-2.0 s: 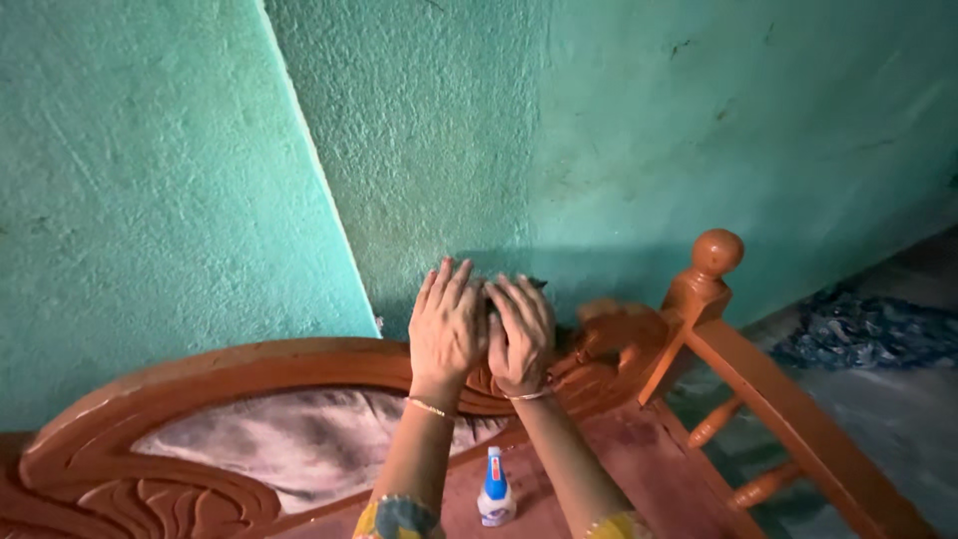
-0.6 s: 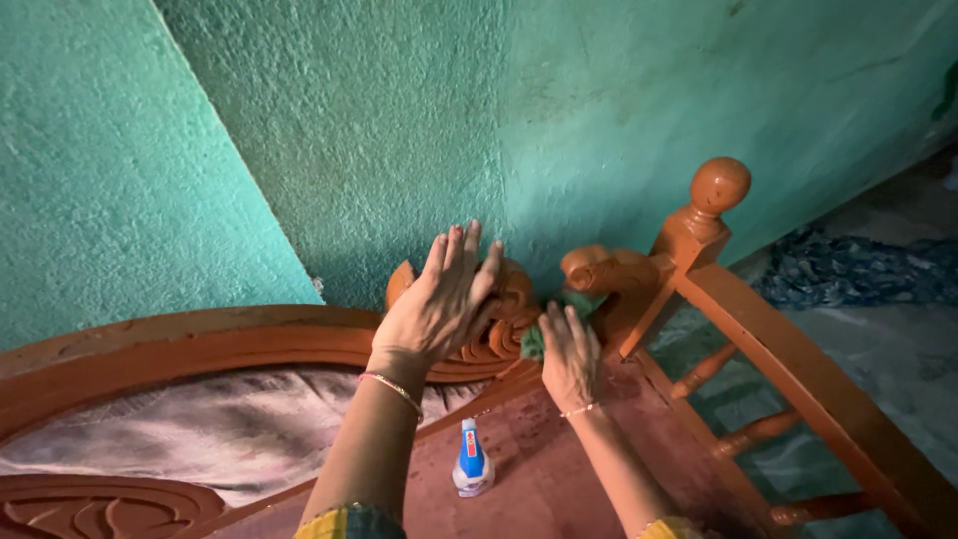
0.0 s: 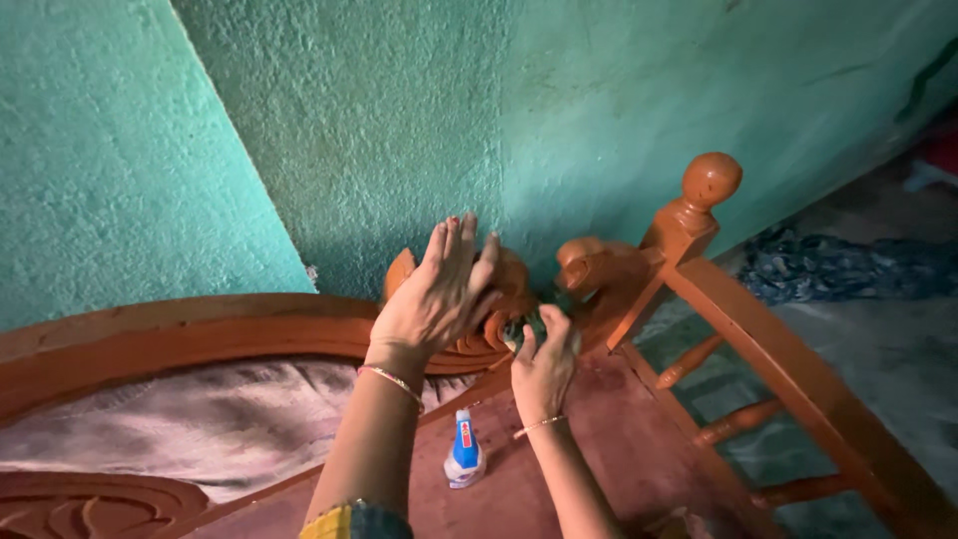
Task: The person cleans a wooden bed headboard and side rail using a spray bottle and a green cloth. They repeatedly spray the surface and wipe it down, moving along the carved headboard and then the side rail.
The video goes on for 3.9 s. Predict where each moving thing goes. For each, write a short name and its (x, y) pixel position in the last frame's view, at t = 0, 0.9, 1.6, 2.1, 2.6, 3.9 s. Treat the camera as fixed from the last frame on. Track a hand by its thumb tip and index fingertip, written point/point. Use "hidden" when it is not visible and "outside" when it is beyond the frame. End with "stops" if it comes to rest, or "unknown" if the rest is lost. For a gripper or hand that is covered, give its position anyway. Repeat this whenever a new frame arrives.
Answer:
green cloth: (536, 326) (536, 323) (537, 331) (587, 266) hidden (543, 314)
left hand: (496, 288)/(484, 228) (494, 285)/(484, 228) (501, 277)/(490, 224) (538, 243)/(518, 242) (539, 238)/(519, 249) (535, 235)/(517, 250)
right hand: (532, 327)/(548, 301) (552, 307)/(560, 290) (558, 315)/(556, 290) (569, 217)/(576, 214) (594, 237)/(601, 225) (526, 328)/(549, 299)

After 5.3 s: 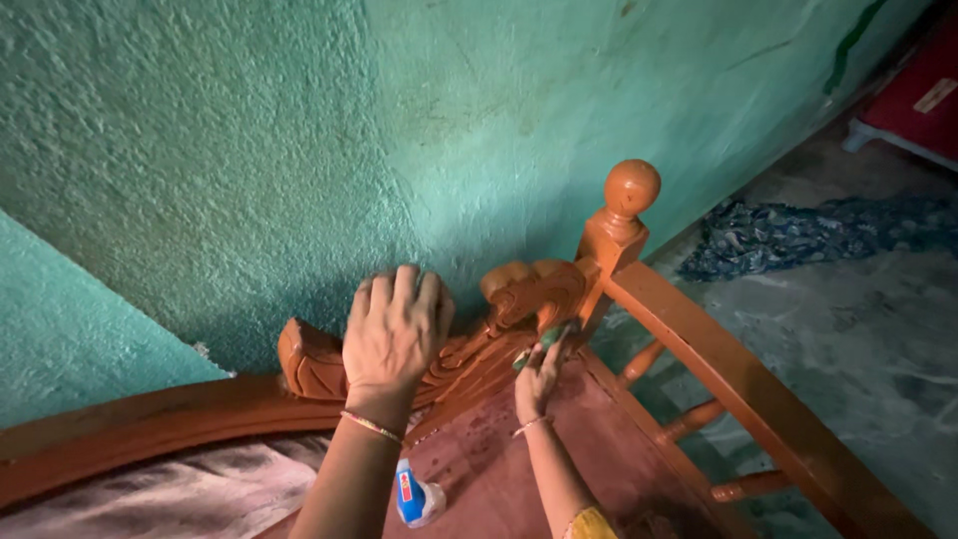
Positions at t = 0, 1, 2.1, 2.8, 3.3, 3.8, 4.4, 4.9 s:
green cloth: (540, 344) (510, 364) (469, 406) (458, 419) (452, 422) (452, 420) (458, 406) (449, 414)
right hand: (542, 338)/(567, 321) (500, 375)/(529, 349) (458, 419)/(455, 401) (463, 417)/(464, 403) (460, 416)/(459, 403) (451, 420)/(448, 409) (465, 408)/(460, 396) (450, 422)/(445, 410)

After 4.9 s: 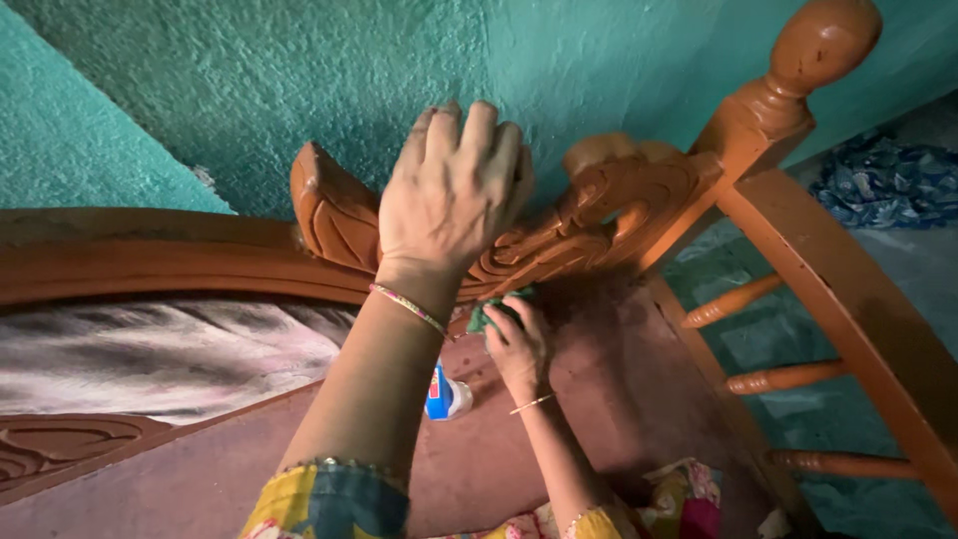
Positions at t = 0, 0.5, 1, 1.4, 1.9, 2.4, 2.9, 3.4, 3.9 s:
green cloth: (494, 313) (499, 316) (474, 321) (545, 307) (544, 315) (558, 303) (599, 278) (622, 263) (619, 260)
right hand: (493, 321)/(490, 308) (496, 324)/(491, 311) (467, 341)/(461, 326) (555, 302)/(566, 288) (556, 298)/(564, 292) (547, 293)/(586, 278) (594, 280)/(622, 260) (616, 262)/(648, 241) (614, 270)/(648, 248)

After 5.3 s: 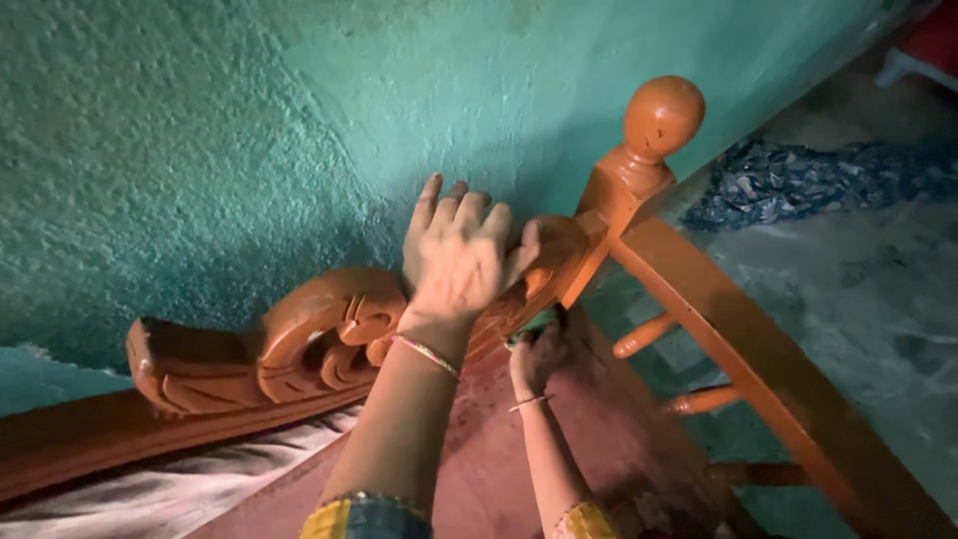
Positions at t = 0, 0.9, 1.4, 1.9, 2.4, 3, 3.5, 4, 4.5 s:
green cloth: (536, 326) (562, 287) (574, 218) (587, 208) (580, 193) (712, 297) (726, 315) (739, 325) (722, 321)
spray bottle with blue nozzle: (366, 504) (366, 504) (366, 504) (366, 504) (366, 504) (366, 504) (385, 493) (627, 431) (591, 344)
left hand: (533, 224)/(497, 218) (527, 231)/(493, 226) (527, 226)/(492, 222) (525, 226)/(490, 221) (529, 226)/(493, 225) (461, 492)/(425, 443) (409, 471)/(373, 444) (678, 332)/(616, 318) (660, 240)/(591, 252)
right hand: (527, 330)/(546, 315) (549, 290)/(582, 278) (595, 240)/(570, 202) (594, 248)/(584, 208) (606, 243)/(582, 203) (691, 318)/(730, 281) (710, 333)/(739, 282) (728, 355)/(760, 295) (710, 349)/(740, 291)

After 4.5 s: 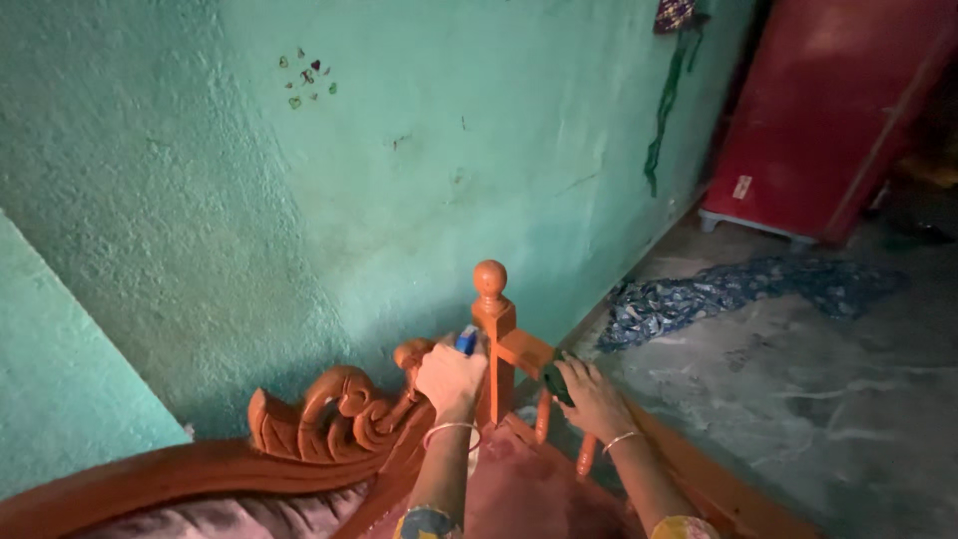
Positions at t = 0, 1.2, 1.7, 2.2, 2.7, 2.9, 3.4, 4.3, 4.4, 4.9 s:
green cloth: (557, 380) (562, 384) (552, 331) (475, 275) (499, 319) (503, 331) (485, 317) (475, 296) (477, 296) (484, 297)
spray bottle with blue nozzle: (467, 392) (473, 414) (474, 441) (467, 446) (459, 451) stops
left hand: (481, 335)/(461, 350) (481, 351)/(465, 365) (484, 417)/(471, 420) (471, 438)/(450, 400) (449, 335)/(431, 346) (447, 339)/(430, 352) (451, 339)/(432, 356) (448, 336)/(431, 351) stops
right hand: (557, 399)/(559, 361) (566, 402)/(563, 361) (536, 336)/(554, 310) (464, 276)/(484, 270) (499, 309)/(514, 297) (516, 313)/(522, 303) (497, 291)/(493, 303) (479, 339)/(468, 319) (480, 327)/(479, 320) (477, 334)/(478, 328)

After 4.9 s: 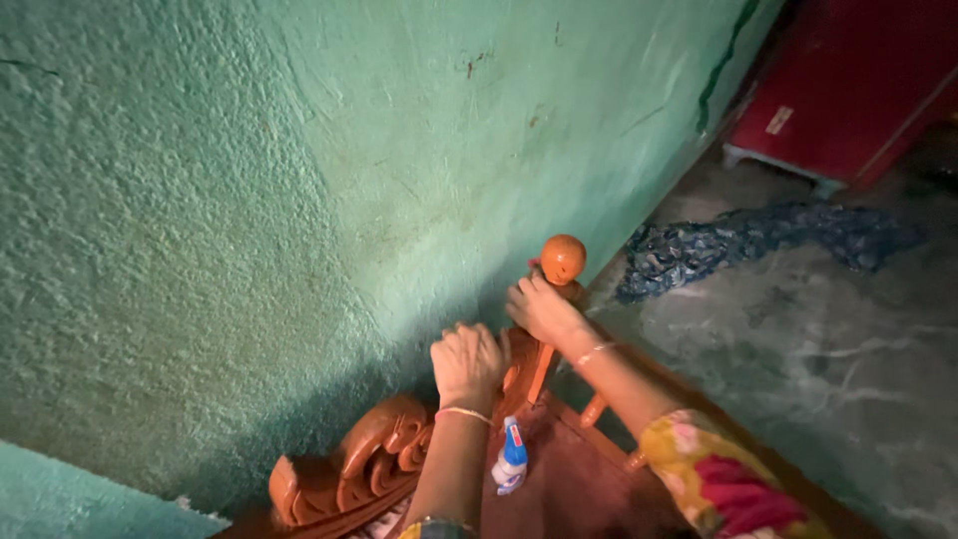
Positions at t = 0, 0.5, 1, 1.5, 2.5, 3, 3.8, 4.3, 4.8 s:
green cloth: (534, 269) (530, 262) (565, 304) (575, 292) (577, 269) (593, 278) (584, 269) (572, 314) (567, 332)
right hand: (525, 315)/(526, 306) (523, 307)/(518, 292) (568, 340)/(552, 310) (567, 245)/(557, 249) (581, 208)/(546, 246) (531, 285)/(539, 256) (585, 247)/(586, 247) (577, 317)/(588, 302) (562, 339)/(577, 322)

